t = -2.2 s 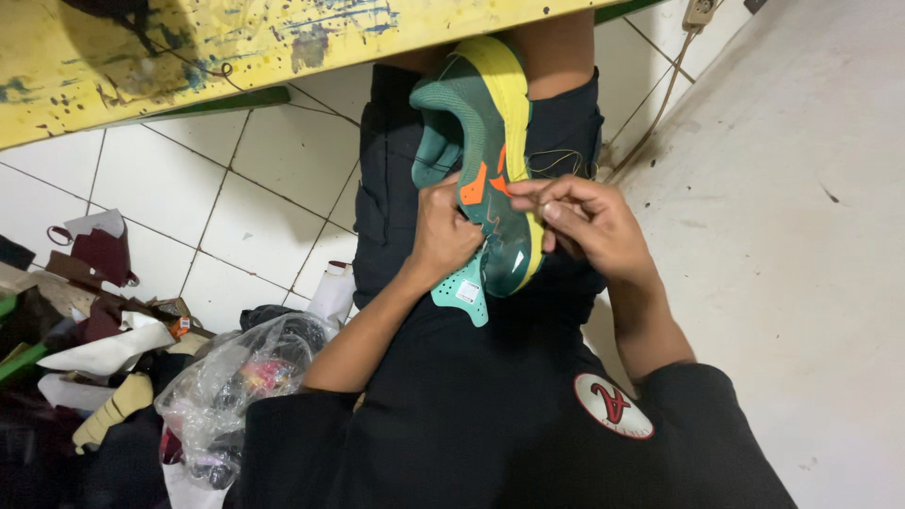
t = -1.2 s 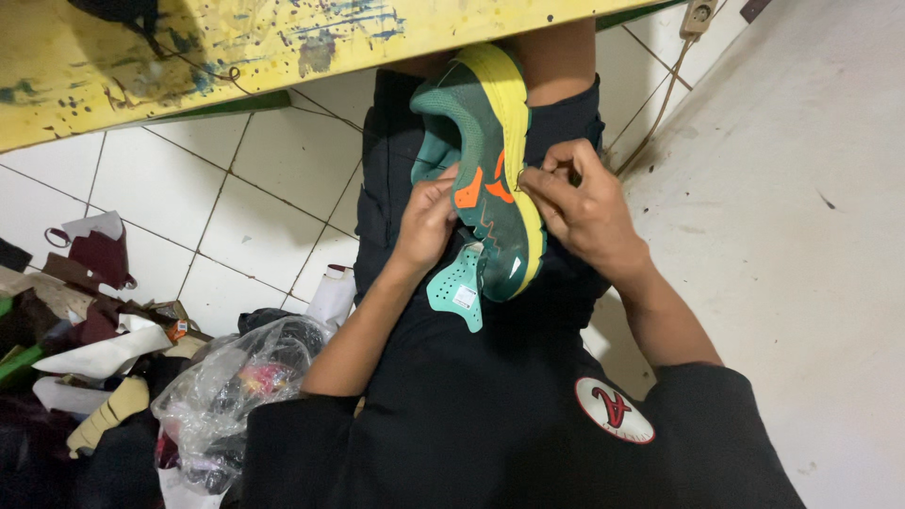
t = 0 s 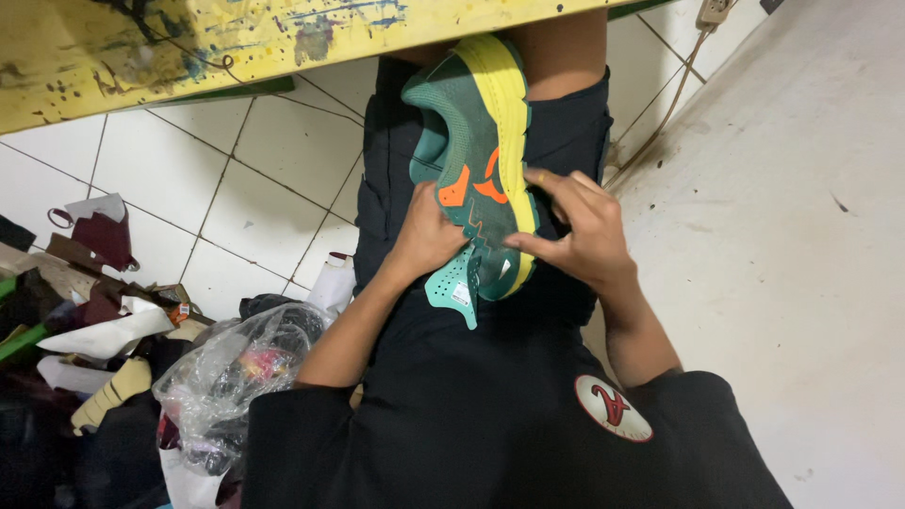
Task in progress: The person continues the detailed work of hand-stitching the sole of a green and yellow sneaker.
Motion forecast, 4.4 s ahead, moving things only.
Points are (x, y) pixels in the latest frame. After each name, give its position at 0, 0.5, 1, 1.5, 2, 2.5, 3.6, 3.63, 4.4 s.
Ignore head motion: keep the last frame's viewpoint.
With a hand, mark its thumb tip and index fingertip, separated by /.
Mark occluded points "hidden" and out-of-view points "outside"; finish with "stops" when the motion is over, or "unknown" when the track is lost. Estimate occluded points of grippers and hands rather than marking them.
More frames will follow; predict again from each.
stitching awl: (560, 215) (544, 219) (617, 192) (554, 227) (545, 225) (550, 225) hidden hidden hidden
yellow thread: (532, 184) (533, 204) (570, 168) (554, 164) (554, 164) (554, 164) hidden hidden hidden
left hand: (492, 216)/(487, 204) (483, 207)/(469, 218) (482, 209)/(469, 218) (465, 214)/(473, 227) (462, 227)/(464, 234) (468, 225)/(466, 237) (486, 217)/(488, 206) (482, 215)/(485, 205) (500, 204)/(507, 189)
right hand: (501, 237)/(524, 173) (495, 230)/(549, 229) (634, 153)/(645, 161) (530, 218)/(518, 204) (524, 217)/(504, 206) (528, 215)/(512, 207) (533, 199)/(529, 192) (534, 199)/(528, 194) (534, 192)/(551, 194)

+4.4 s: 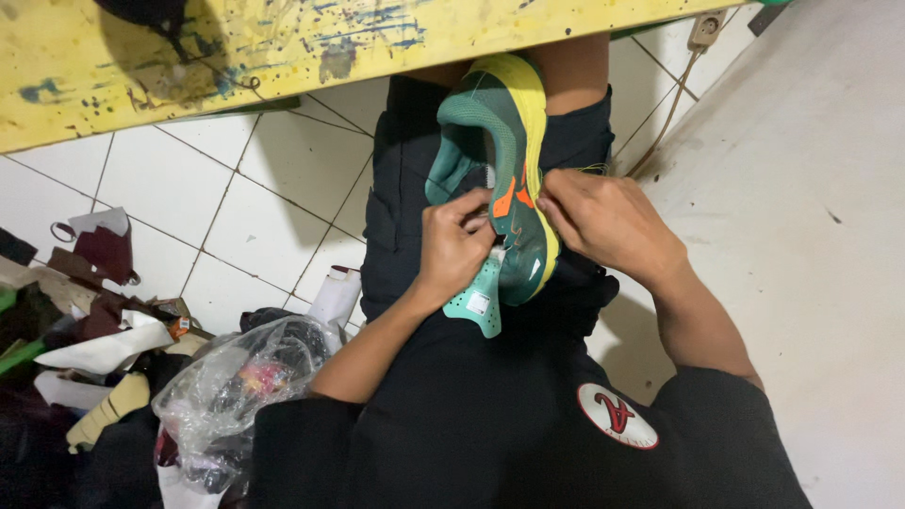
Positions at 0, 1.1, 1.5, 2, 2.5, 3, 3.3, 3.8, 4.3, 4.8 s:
stitching awl: hidden (595, 216) (569, 215) (567, 197) (622, 186) (656, 188) (579, 231) (569, 218) (559, 229) (547, 233)
yellow thread: hidden (572, 174) (577, 172) (547, 186) (571, 178) (573, 192) (605, 192) (559, 204) (608, 195) (590, 195)
left hand: (509, 215)/(516, 200) (488, 189)/(496, 201) (504, 198)/(512, 207) (486, 197)/(503, 217) (467, 188)/(493, 184) (499, 200)/(491, 159) (482, 226)/(488, 229) (448, 185)/(447, 203) (504, 215)/(499, 220) (503, 210)/(492, 219)
right hand: (542, 203)/(558, 204) (562, 221)/(580, 208) (548, 200)/(546, 193) (539, 195)/(539, 195) (612, 161)/(616, 165) (654, 187)/(642, 143) (556, 224)/(563, 244) (521, 235)/(550, 206) (525, 240)/(555, 231) (506, 234)/(539, 232)

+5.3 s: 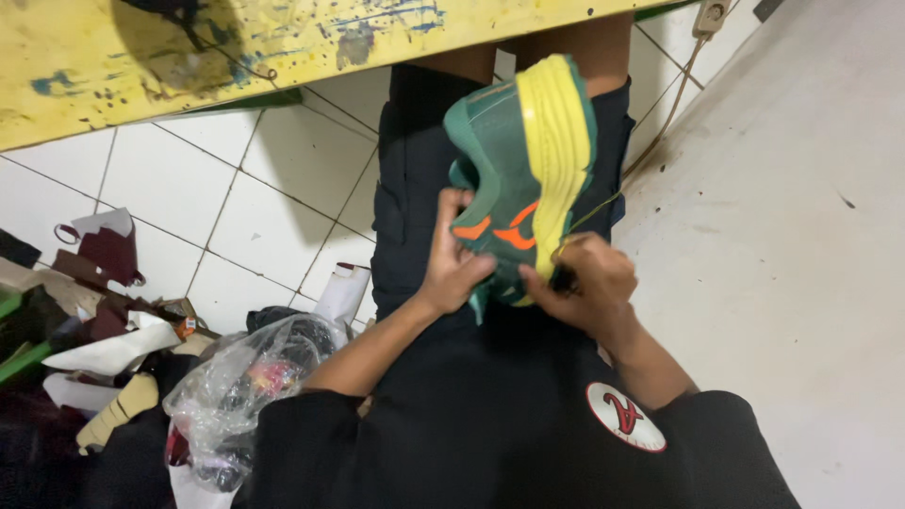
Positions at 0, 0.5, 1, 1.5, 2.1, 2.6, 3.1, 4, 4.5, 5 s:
green and yellow sneaker: (520, 177) (502, 162) (518, 160) (511, 159) (505, 160) (501, 159) (504, 160) (512, 157) (513, 156) (525, 157)
stitching awl: (563, 277) (572, 232) (669, 198) (594, 243) (584, 220) (580, 214) (571, 201) (569, 188) hidden hidden
yellow thread: (597, 211) (639, 233) (600, 193) (578, 182) (578, 182) (578, 182) hidden hidden hidden hidden
left hand: (494, 259)/(473, 205) (522, 200)/(520, 178) (514, 197)/(516, 230) (515, 234)/(509, 223) (528, 227)/(520, 217) (528, 227)/(519, 218) (532, 221)/(522, 207) (489, 183)/(496, 164) (525, 196)/(519, 178) (517, 213)/(526, 212)
right hand: (526, 272)/(559, 265) (522, 216)/(549, 203) (648, 178)/(658, 154) (564, 233)/(554, 216) (559, 208)/(550, 207) (556, 208)/(550, 210) (555, 200)/(566, 210) (555, 193)/(581, 197) (569, 196)/(568, 192) (569, 190)/(596, 190)

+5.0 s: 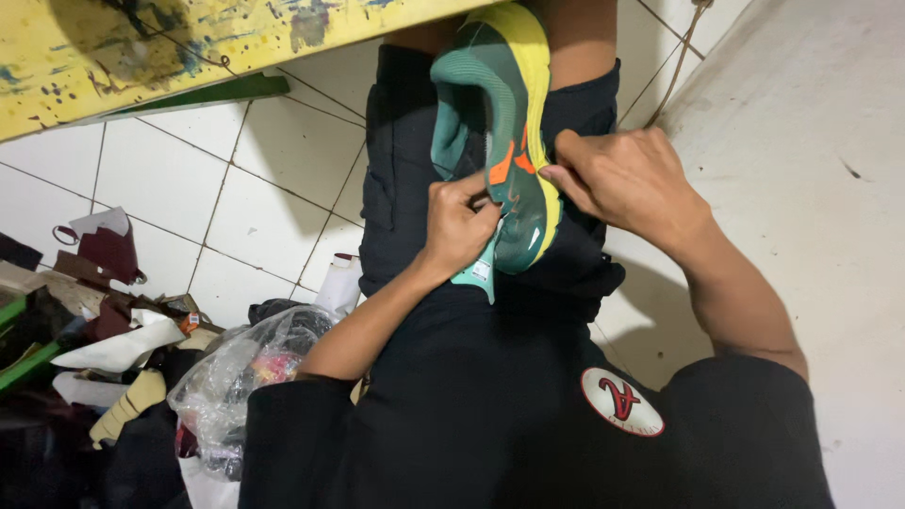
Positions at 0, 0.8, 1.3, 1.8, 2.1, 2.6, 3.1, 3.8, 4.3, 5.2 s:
stitching awl: hidden (590, 185) (581, 175) (572, 166) (820, 182) (585, 200) (604, 185) (632, 161) (600, 198) (587, 185)
yellow thread: hidden (557, 159) (553, 155) (550, 159) (669, 151) (554, 180) (557, 173) (586, 143) (578, 146) (578, 146)
left hand: (500, 198)/(509, 197) (508, 195)/(497, 201) (509, 194)/(499, 201) (469, 160)/(489, 151) (465, 164)/(455, 117) (517, 194)/(516, 154) (508, 182)/(500, 188) (478, 169)/(501, 181) (502, 203)/(507, 208) (515, 206)/(512, 199)
right hand: (551, 172)/(580, 171) (557, 177)/(549, 176) (558, 168)/(537, 161) (565, 179)/(557, 183) outside (552, 190)/(561, 196) (517, 201)/(558, 195) (599, 144)/(625, 130) (578, 198)/(566, 178) (570, 180)/(549, 174)

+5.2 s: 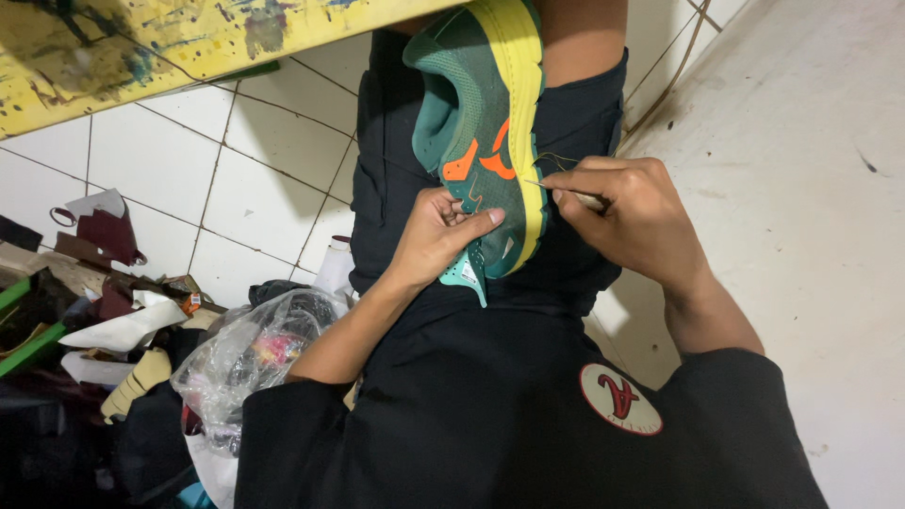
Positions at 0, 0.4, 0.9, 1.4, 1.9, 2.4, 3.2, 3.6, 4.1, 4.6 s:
stitching awl: (577, 197) (577, 194) (571, 174) (556, 177) (556, 170) (574, 169) (602, 167) (581, 188) (596, 201) (579, 179)
yellow thread: (560, 160) (560, 160) hidden hidden hidden hidden (570, 173) (546, 170) (538, 174) (554, 165)
left hand: (503, 213)/(500, 205) (508, 220)/(504, 208) (503, 222)/(494, 216) (498, 214)/(486, 220) (449, 193)/(487, 156) (481, 181)/(480, 175) (500, 193)/(515, 179) (490, 197)/(489, 208) (507, 193)/(498, 205) (507, 183)/(501, 184)
right hand: (559, 190)/(537, 183) (565, 192)/(544, 188) (549, 177)/(557, 193) (538, 182)/(553, 187) (551, 181)/(556, 182) (554, 184)/(544, 179) (602, 162)/(627, 123) (562, 177)/(555, 180) (541, 198)/(551, 162) (561, 175)/(582, 205)

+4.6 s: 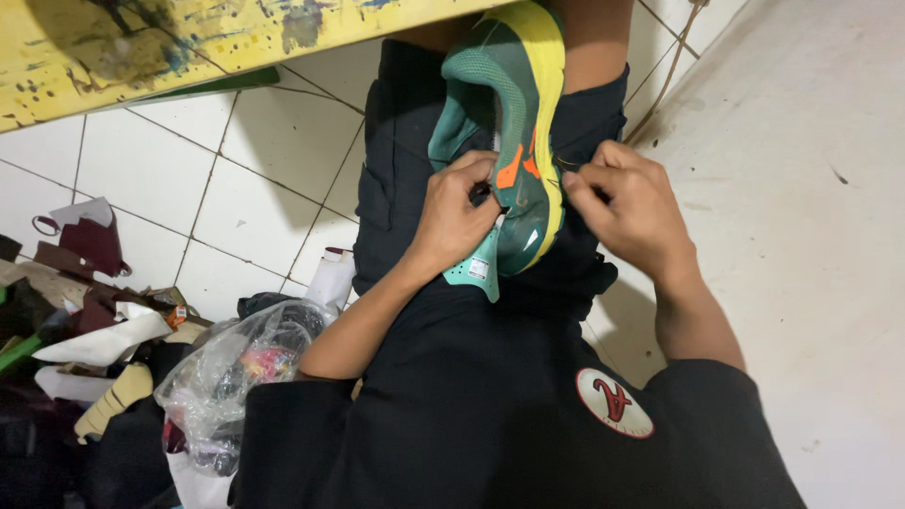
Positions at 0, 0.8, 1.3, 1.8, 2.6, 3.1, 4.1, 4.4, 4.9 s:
stitching awl: (583, 180) (669, 165) (727, 156) (574, 218) hidden hidden (585, 198) stops
yellow thread: (563, 163) (552, 159) (583, 166) (603, 174) (608, 177) (590, 160) (574, 161) stops
left hand: (515, 183)/(508, 184) (479, 173)/(480, 193) (476, 165)/(494, 174) (458, 165)/(470, 147) (506, 191)/(505, 196) (483, 204)/(493, 222) (500, 212)/(501, 215) (501, 214)/(504, 216) (508, 211)/(511, 215)
right hand: (565, 175)/(585, 204) (568, 154)/(577, 157) (727, 159)/(728, 89) (525, 217)/(559, 227) (514, 207)/(549, 195) (649, 168)/(633, 145) (572, 195)/(549, 186) stops

